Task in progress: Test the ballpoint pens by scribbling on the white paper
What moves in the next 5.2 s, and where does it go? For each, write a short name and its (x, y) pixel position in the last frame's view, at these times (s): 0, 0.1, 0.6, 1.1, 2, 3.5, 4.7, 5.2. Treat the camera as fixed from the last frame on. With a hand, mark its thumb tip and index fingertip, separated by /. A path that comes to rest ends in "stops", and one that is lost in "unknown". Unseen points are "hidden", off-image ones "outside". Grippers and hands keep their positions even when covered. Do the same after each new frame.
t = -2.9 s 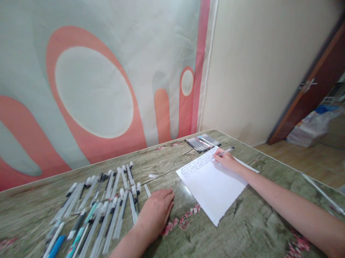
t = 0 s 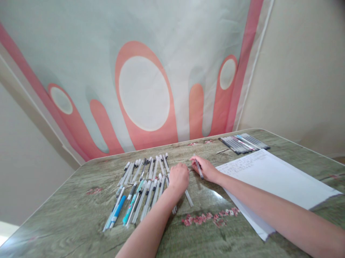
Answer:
clear pen with black tip: (198, 168) (200, 166) (204, 170) (204, 171) (204, 170) (209, 166) stops
left hand: (188, 170)/(187, 171) (188, 168)/(188, 169) (192, 163)/(192, 165) (191, 164)/(192, 165) (191, 163)/(194, 166) (188, 162)/(189, 166) stops

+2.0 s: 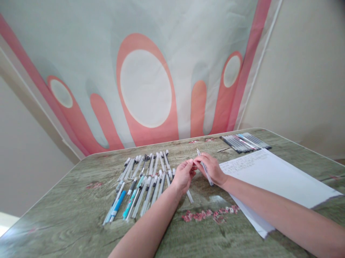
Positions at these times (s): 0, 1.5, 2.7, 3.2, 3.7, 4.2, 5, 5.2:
clear pen with black tip: (205, 168) (210, 163) (210, 163) stops

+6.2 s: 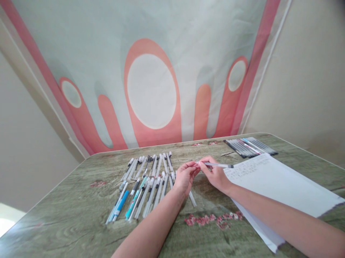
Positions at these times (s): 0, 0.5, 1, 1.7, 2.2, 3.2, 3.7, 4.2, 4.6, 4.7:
clear pen with black tip: (215, 165) (211, 164) (212, 161) (215, 158) (211, 160) (196, 162) (198, 169) (199, 170) (206, 150) (210, 143)
translucent white pen cap: hidden (191, 169) (192, 170) (195, 163) (196, 163) (182, 158) (186, 158) (187, 158) (197, 141) (204, 135)
left hand: (196, 168)/(195, 164) (189, 172)/(191, 166) (190, 171)/(191, 170) (192, 167)/(195, 166) (195, 168)/(197, 165) (185, 163)/(181, 153) (186, 164)/(183, 150) (186, 166)/(184, 151) (196, 171)/(193, 157) (201, 175)/(201, 164)
right hand: (201, 164)/(201, 164) (200, 164)/(198, 163) (202, 160)/(201, 162) (207, 159)/(206, 161) (203, 159)/(203, 164) (203, 160)/(198, 163) (200, 171)/(192, 167) (200, 172)/(192, 169) (207, 155)/(201, 148) (212, 148)/(206, 142)

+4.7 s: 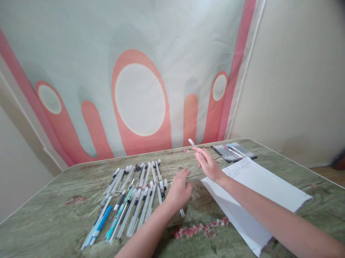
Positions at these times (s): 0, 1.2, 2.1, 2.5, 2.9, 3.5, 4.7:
clear pen with black tip: (197, 150) (215, 150) hidden hidden hidden hidden hidden
translucent white pen cap: (191, 143) (211, 146) hidden hidden hidden hidden hidden
translucent pen barrel: (182, 211) (182, 211) (182, 211) (174, 201) (180, 193) (184, 183) (183, 182)
thin pen refill: hidden hidden (165, 209) (165, 209) (165, 209) (165, 209) (175, 205)
white pen cap: hidden hidden (165, 184) (165, 184) (165, 184) (167, 185) (174, 182)
left hand: (190, 184)/(190, 171) (198, 193)/(200, 193) (167, 175)/(170, 173) (155, 174)/(156, 176) (161, 187)/(161, 185) (167, 199)/(164, 189) (174, 193)/(171, 190)
right hand: (199, 155)/(194, 150) (217, 157)/(215, 155) (193, 181)/(186, 174) (179, 208)/(173, 208) (183, 197)/(180, 198) (189, 191)/(183, 188) (189, 190)/(183, 186)

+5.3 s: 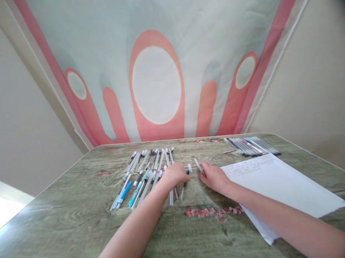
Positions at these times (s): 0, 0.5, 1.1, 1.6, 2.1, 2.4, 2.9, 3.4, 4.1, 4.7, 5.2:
translucent pen barrel: (200, 168) (207, 153) (209, 151) (207, 152) (206, 155) (204, 158) (207, 156) (206, 158) (207, 157) (208, 156) (209, 157)
thin pen refill: (184, 188) (192, 170) (202, 176) (199, 175) (195, 163) (196, 163) hidden hidden hidden hidden hidden
left hand: (187, 179)/(182, 174) (191, 169)/(190, 173) (200, 177)/(201, 176) (199, 174)/(201, 176) (198, 160)/(196, 159) (187, 148)/(193, 156) (197, 157)/(197, 155) (190, 172)/(187, 169) (196, 160)/(196, 156) stops
right hand: (203, 173)/(199, 166) (206, 156)/(203, 156) (209, 153)/(206, 154) (208, 154)/(205, 153) (204, 158)/(203, 158) (201, 161)/(200, 161) (205, 157)/(204, 157) stops

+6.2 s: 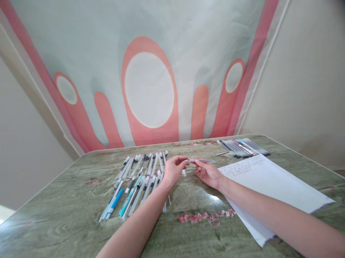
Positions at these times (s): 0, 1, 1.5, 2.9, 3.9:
left hand: (189, 161)/(188, 160) (188, 159)/(189, 162) (191, 164)/(191, 162) (189, 164)/(190, 164) (189, 163)/(188, 167)

